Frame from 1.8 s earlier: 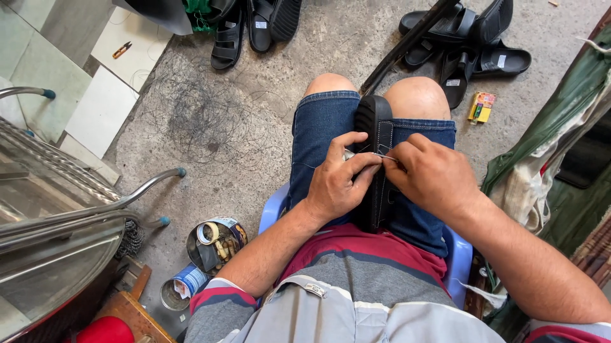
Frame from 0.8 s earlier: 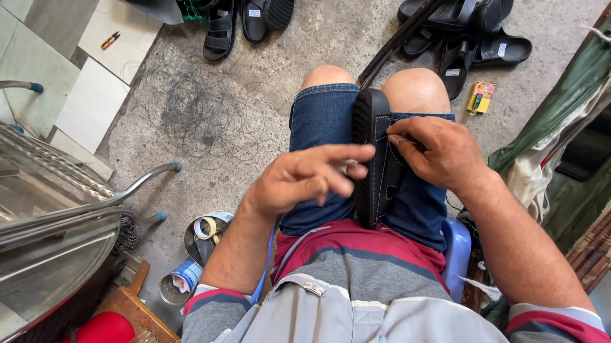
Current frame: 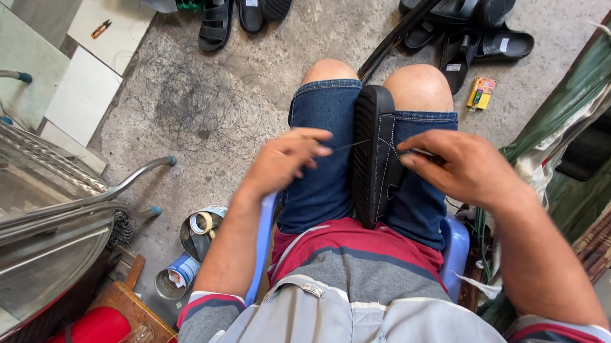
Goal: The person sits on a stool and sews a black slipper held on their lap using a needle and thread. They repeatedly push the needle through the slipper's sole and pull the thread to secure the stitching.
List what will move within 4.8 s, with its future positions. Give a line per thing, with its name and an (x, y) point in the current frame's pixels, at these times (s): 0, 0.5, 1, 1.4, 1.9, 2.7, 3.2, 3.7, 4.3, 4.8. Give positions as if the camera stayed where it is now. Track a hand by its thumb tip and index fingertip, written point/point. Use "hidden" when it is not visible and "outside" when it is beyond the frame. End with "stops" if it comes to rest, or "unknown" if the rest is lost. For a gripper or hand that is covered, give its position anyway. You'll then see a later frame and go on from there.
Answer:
sewing awl needle: (423, 154) (395, 132) (389, 137) (388, 137) (386, 138) (381, 137) (375, 134) (379, 133) (414, 145) (446, 156)
thin sewing thread: (374, 141) (384, 146) (384, 146) (384, 146) (384, 146) (384, 146) (373, 148) (375, 140) (400, 154) (402, 156)
left hand: (308, 153)/(320, 152) (364, 156)/(363, 111) (369, 159)/(368, 112) (370, 159)/(368, 112) (373, 160)/(376, 111) (372, 157)/(365, 100) (338, 171)/(342, 166) (369, 147)/(360, 127) (372, 147)/(392, 111) (395, 140)/(396, 130)
right hand: (407, 164)/(401, 141) (418, 150)/(396, 129) (419, 144)/(390, 132) (416, 148)/(390, 133) (406, 144)/(389, 133) (391, 132)/(386, 126) (399, 139)/(383, 130) (396, 145)/(387, 128) (458, 149)/(430, 113) (438, 170)/(425, 120)

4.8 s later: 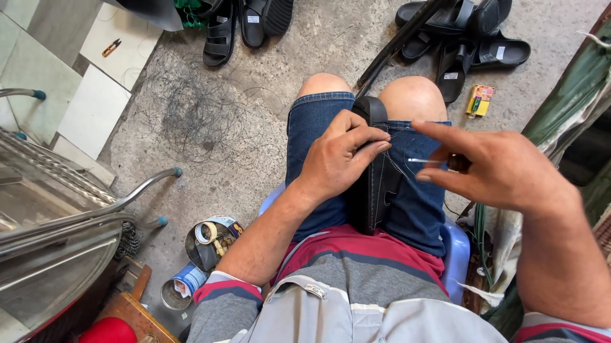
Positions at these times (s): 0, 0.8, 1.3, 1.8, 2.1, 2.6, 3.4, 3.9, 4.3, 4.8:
sewing awl needle: (435, 161) (402, 147) (434, 133) (392, 142) (394, 151) (393, 144) (392, 133) (401, 140) outside outside
thin sewing thread: (397, 162) (372, 146) (386, 148) (380, 152) (375, 160) (386, 155) (381, 143) (359, 147) (366, 144) (368, 143)
left hand: (385, 147)/(386, 137) (362, 144)/(361, 132) (376, 139)/(381, 133) (368, 159)/(371, 152) (365, 165)/(368, 161) (344, 163)/(356, 147) (360, 168)/(354, 126) (328, 145)/(337, 133) (261, 127)/(273, 149) (285, 128)/(294, 151)
right hand: (429, 175)/(414, 127) (390, 148)/(388, 146) (396, 142)/(399, 109) (395, 141)/(399, 148) (382, 167)/(389, 163) (454, 126)/(447, 101) (387, 134)/(387, 125) (397, 135)/(396, 130) outside (571, 136)/outside

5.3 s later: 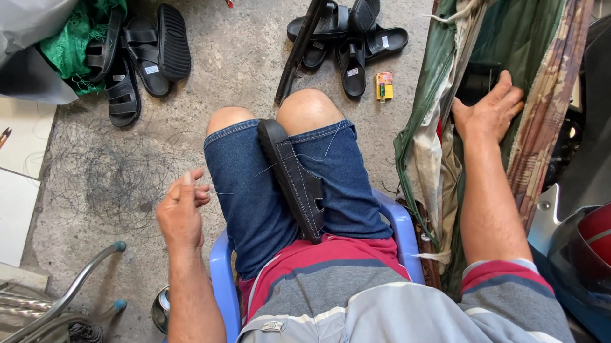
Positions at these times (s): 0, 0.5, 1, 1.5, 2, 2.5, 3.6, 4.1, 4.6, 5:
black slipper with white stitching: (294, 180) (293, 182) (287, 178) (294, 177) (300, 175) (304, 172) (303, 169) (305, 167) (307, 166) (309, 164)
sewing awl needle: (491, 81) (308, 174) (297, 175) (311, 175) (311, 167) (355, 181) (299, 151) (303, 147) (299, 149) (303, 145)
thin sewing thread: (279, 163) (281, 176) (281, 176) (281, 176) (281, 176) (281, 176) (281, 176) hidden hidden hidden
left hand: (187, 176)/(201, 183) (267, 182)/(248, 150) (292, 192)/(258, 152) (287, 193)/(258, 157) (289, 186)/(269, 150) (290, 182)/(275, 146) (289, 171)/(276, 140) (299, 166)/(284, 134) (297, 166)/(280, 133) (305, 161)/(288, 128)
right hand: (458, 98)/(506, 76) (296, 177)/(290, 148) (290, 182)/(289, 146) (303, 177)/(299, 166) (306, 171)/(308, 165) (352, 205)/(362, 190) (325, 153)/(298, 149) (320, 155)/(302, 145) (313, 144)/(300, 146) (311, 141)/(303, 140)

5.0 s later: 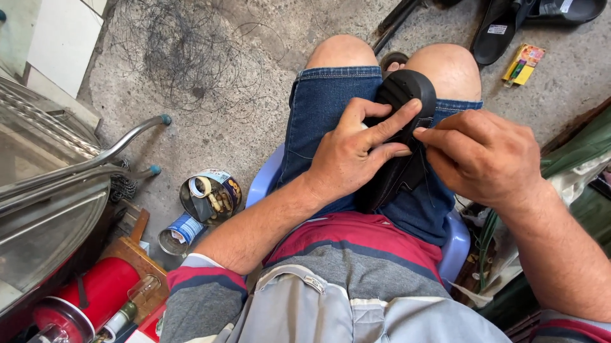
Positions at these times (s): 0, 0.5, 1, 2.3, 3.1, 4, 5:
black slipper with white stitching: (398, 144) (397, 145) (397, 151) (394, 164) (390, 161) (387, 160) (387, 157)
sewing awl needle: (417, 134) (416, 133) (400, 133) (431, 156) hidden (418, 143) (404, 137)
thin sewing thread: hidden (396, 142) (393, 139) (409, 152) (398, 161) (396, 147) hidden
left hand: (405, 152)/(412, 107) (377, 154)/(378, 136) (375, 153)/(383, 146) (394, 147)/(402, 139) (372, 170)/(383, 167) (376, 173)/(379, 130) (376, 159)/(385, 109)
right hand: (430, 135)/(421, 129) (436, 141)/(429, 134) (425, 148)/(412, 124) (417, 166)/(417, 137) (526, 128)/(522, 130) (423, 139)/(420, 129) (436, 153)/(405, 135)

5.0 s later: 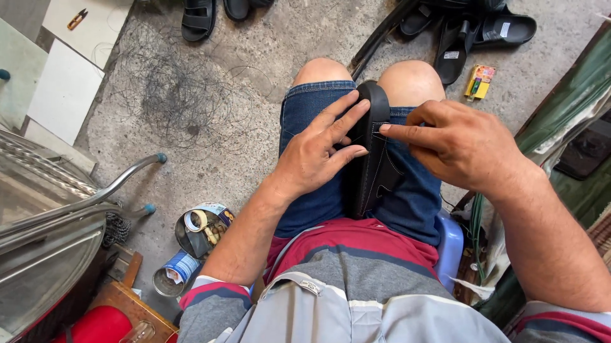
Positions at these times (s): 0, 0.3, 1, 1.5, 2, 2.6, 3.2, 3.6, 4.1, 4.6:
black slipper with white stitching: (370, 150) (370, 150) (375, 151) (372, 148) (377, 167) (372, 155) (376, 157) (375, 158) (372, 157) (370, 157)
sewing awl needle: (383, 131) (383, 130) (388, 132) (387, 133) (383, 131) (378, 129) (386, 131) (391, 132) (398, 133) hidden
thin sewing thread: hidden hidden (392, 155) hidden hidden hidden hidden (401, 158) (378, 138) (377, 148)
left hand: (361, 153)/(363, 106) (363, 149)/(364, 105) (372, 147)/(372, 104) (375, 148)/(373, 102) (367, 154)/(372, 120) (353, 150)/(354, 134) (357, 144)/(383, 103) (375, 155)/(383, 107) (368, 139)/(373, 132) (361, 161)/(366, 158)
right hand: (411, 142)/(383, 128) (412, 140)/(383, 128) (407, 132)/(390, 128) (397, 131)/(387, 129) (398, 150)/(392, 141) (390, 148)/(384, 121) (407, 154)/(385, 115) (449, 154)/(426, 117) (388, 147)/(387, 143) (403, 142)/(398, 153)

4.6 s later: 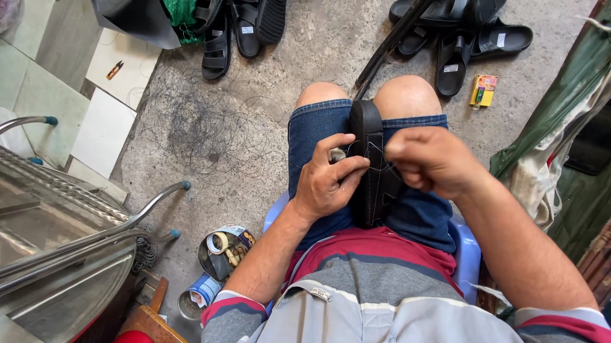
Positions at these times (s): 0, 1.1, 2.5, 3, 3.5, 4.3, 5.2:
sewing awl needle: hidden (392, 138) hidden hidden outside (388, 159) (377, 138)
thin sewing thread: (376, 155) (379, 148) (370, 145) (370, 145) (368, 145) (375, 154) (375, 154)
left hand: (362, 167)/(365, 164) (355, 161)/(356, 134) (294, 156)/(305, 172) (280, 159)/(291, 171) (273, 158)/(284, 169) (367, 173)/(356, 130) (362, 158)/(354, 121)
right hand: (399, 147)/(396, 158) (384, 139)/(384, 132) unknown

